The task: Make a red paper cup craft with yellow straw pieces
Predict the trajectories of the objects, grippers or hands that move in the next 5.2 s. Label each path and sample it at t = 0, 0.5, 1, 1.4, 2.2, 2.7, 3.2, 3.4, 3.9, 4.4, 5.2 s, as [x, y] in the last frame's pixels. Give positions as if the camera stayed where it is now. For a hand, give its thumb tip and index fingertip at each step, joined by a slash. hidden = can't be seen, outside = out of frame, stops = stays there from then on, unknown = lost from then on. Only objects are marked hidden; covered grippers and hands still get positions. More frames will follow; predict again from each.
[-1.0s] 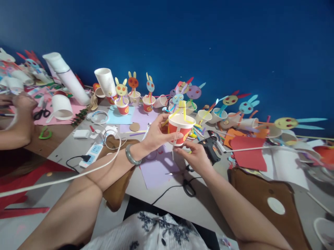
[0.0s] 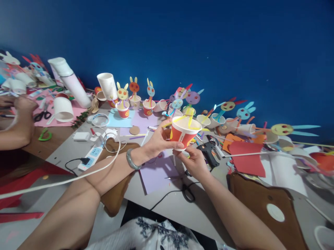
red paper cup with yellow straws: [184, 132] [180, 129] [184, 132] [186, 133] [189, 138] [181, 145] [178, 139] [176, 140] [173, 141] [174, 142] [184, 137]
left hand: [184, 146]/[180, 120] [186, 143]/[179, 128] [187, 147]/[181, 126] [187, 151]/[182, 128] [169, 125]/[169, 117] [181, 146]/[183, 142] [179, 139]/[177, 138] [180, 138]/[177, 137] [178, 136]/[177, 134] [180, 132]/[176, 126] [180, 128]/[171, 131]
right hand: [175, 150]/[174, 155] [173, 152]/[175, 158] [173, 152]/[175, 157] [176, 156]/[178, 148] [207, 138]/[208, 142] [191, 142]/[190, 143] [190, 141]/[190, 144] [188, 142]/[189, 146] [183, 145]/[182, 152] [183, 144]/[184, 146] [194, 138]/[194, 141]

